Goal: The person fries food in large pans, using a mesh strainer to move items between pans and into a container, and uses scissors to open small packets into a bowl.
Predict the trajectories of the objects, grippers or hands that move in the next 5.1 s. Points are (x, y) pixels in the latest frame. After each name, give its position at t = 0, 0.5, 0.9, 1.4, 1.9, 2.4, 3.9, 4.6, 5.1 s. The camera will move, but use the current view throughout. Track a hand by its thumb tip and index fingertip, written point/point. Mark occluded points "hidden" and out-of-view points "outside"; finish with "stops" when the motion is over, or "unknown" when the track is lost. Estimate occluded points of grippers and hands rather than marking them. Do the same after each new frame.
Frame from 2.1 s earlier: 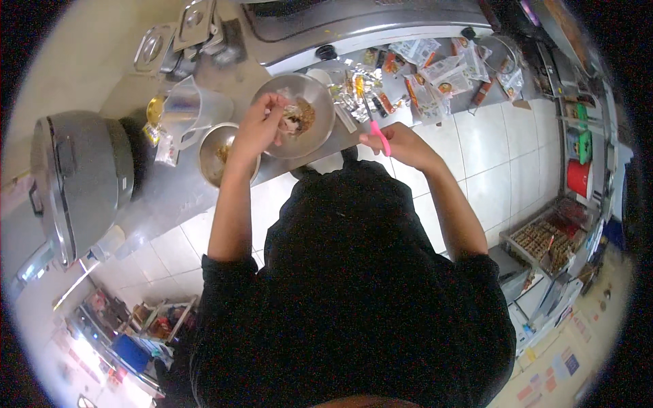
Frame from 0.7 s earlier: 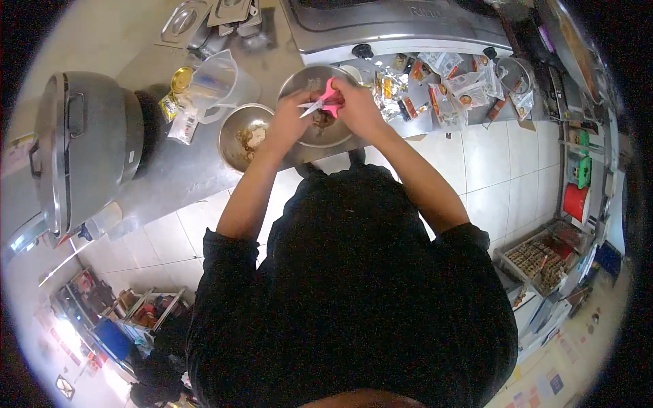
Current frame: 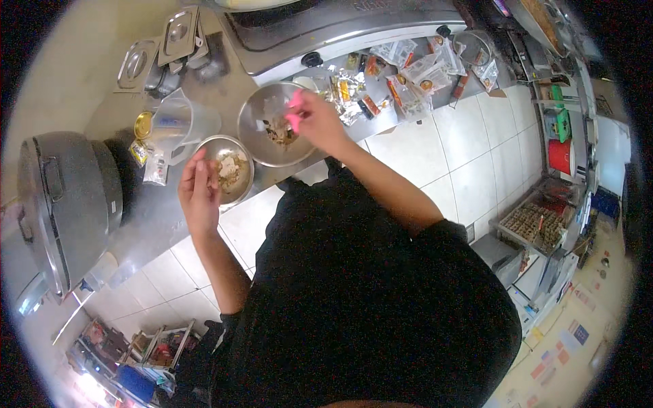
pink-handled scissors: (294, 110) (383, 101) (365, 96) (381, 97) (361, 98) (373, 94) (362, 92) hidden hidden
left hand: (202, 162)/(204, 150) (283, 149)/(286, 134) (339, 137)/(342, 126) (351, 122)/(348, 113) (352, 123)/(345, 110) (349, 121)/(343, 109) (365, 134)/(360, 125) (382, 165)/(377, 161) (397, 158)/(388, 151)
right hand: (292, 116)/(296, 102) (371, 106)/(386, 96) (363, 104)/(373, 90) (367, 98)/(381, 88) (357, 106)/(370, 92) (367, 98)/(378, 89) (364, 99)/(369, 87) (339, 110)/(338, 106) (322, 113)/(322, 108)

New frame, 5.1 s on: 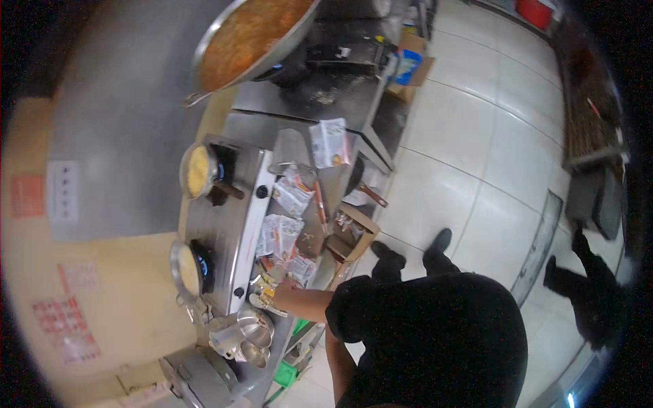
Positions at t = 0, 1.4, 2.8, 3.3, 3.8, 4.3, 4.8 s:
dial probe thermometer: hidden (291, 21) outside (234, 1) hidden outside outside
left hand: (326, 308)/(327, 302) (383, 57)/(383, 63) outside outside unknown
right hand: (284, 300)/(284, 296) (520, 99)/(522, 103) (470, 23)/(473, 26) (477, 26)/(479, 30) (500, 7)/(503, 10) outside outside

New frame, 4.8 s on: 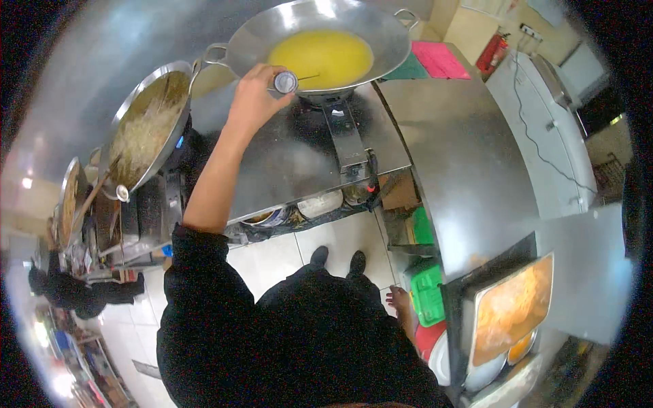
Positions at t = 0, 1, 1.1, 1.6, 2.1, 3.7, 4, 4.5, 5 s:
dial probe thermometer: (285, 83) (306, 82) (306, 82) (306, 82) (306, 82) (306, 82) (306, 82) (306, 82) hidden
large wire spider skimmer with wooden handle: hidden hidden hidden hidden hidden (113, 353) (117, 323) hidden hidden
fine mesh strainer with metal handle: (117, 225) (117, 225) (117, 225) (117, 225) (117, 225) (117, 225) (117, 225) (110, 203) (58, 185)
left hand: (289, 95)/(283, 72) (299, 377)/(303, 379) (304, 388)/(308, 390) (274, 393)/(278, 392) (210, 387)/(216, 384) outside (93, 401)/(93, 393) unknown
right hand: (391, 284)/(391, 287) (215, 255)/(216, 255) (201, 244)/(207, 244) (202, 215)/(198, 219) (208, 230)/(207, 226) (246, 261)/(252, 257) (137, 268)/(141, 258) (134, 271)/(134, 263) (84, 255)/(81, 245)

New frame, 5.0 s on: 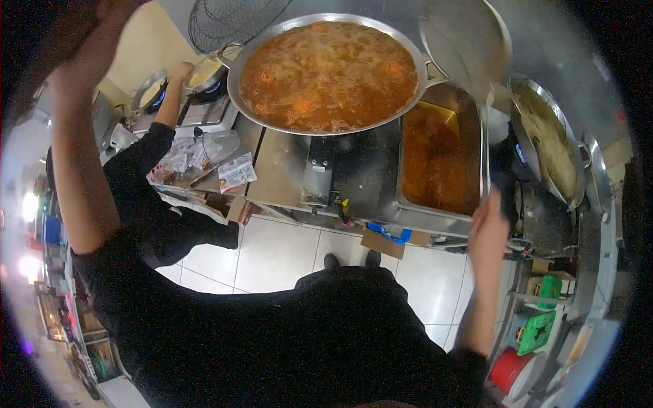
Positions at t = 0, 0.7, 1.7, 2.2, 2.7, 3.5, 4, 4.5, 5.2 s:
large wire spider skimmer with wooden handle: hidden (270, 35) (292, 81) (286, 78) (279, 80) (279, 74) (262, 70) (255, 72) (262, 74)
fine mesh strainer with metal handle: (466, 43) (387, 83) (371, 54) (365, 42) (394, 23) (360, 28) (353, 16) (338, 9) (411, 39)
right hand: (485, 214)/(493, 194) (429, 103)/(428, 110) (422, 90)/(418, 85) (410, 50)/(421, 53) (455, 17)/(465, 22) (446, 54)/(442, 46) (425, 31)/(420, 25) (448, 19)/(436, 8) (486, 56)/(482, 48)

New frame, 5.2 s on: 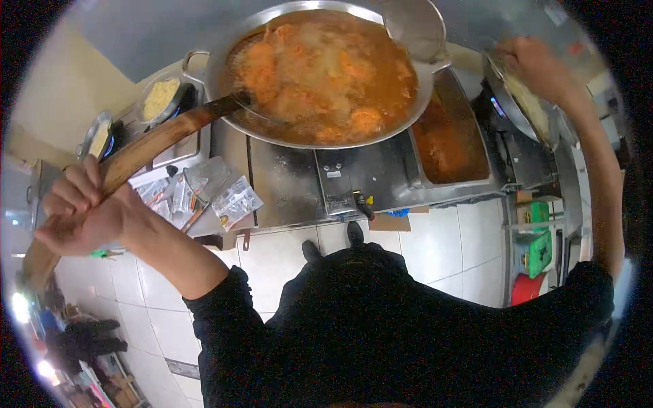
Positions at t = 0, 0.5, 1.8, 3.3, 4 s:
large wire spider skimmer with wooden handle: (267, 94) (270, 107) (275, 76) (281, 87) (278, 91)
fine mesh strainer with metal handle: (414, 28) (398, 64) (365, 126) (346, 39) (399, 34)
left hand: (41, 235)/(72, 213) (47, 230)/(87, 205) (55, 214)/(86, 181) (57, 257)/(90, 206) (46, 266)/(78, 212)
right hand: (504, 52)/(496, 42) (500, 96)/(494, 84) (458, 150)/(451, 155) (478, 39)/(474, 45) (470, 58)/(467, 52)

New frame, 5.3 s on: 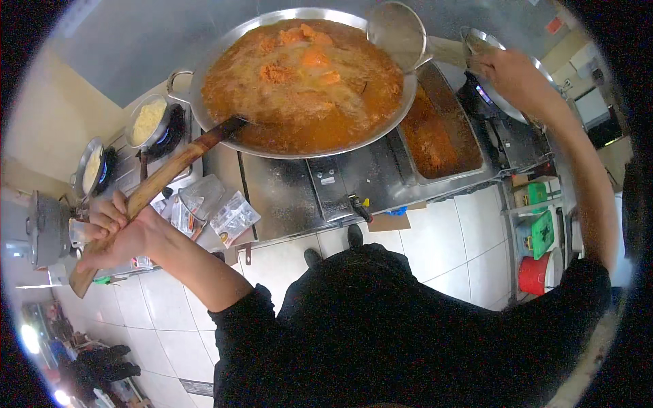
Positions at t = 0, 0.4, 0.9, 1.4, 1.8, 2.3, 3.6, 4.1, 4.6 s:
large wire spider skimmer with wooden handle: (267, 104) (275, 97) (273, 99) (270, 94) (275, 94) (276, 89) hidden hidden hidden
fine mesh strainer with metal handle: (396, 37) (388, 97) (402, 71) (420, 43) (337, 29) (376, 54) (325, 87) hidden hidden
left hand: (79, 274)/(104, 232) (101, 277)/(122, 233) (99, 286)/(119, 237) (95, 284)/(118, 230) (77, 262)/(109, 210) (78, 262)/(108, 218) unknown
right hand: (484, 66)/(476, 57) (479, 137)/(472, 137) (507, 130)/(504, 128) (540, 115)/(535, 95) (463, 66)/(457, 54) (447, 82)/(444, 76) (452, 103)/(456, 118) (496, 76)/(489, 89) (485, 85)/(480, 100)

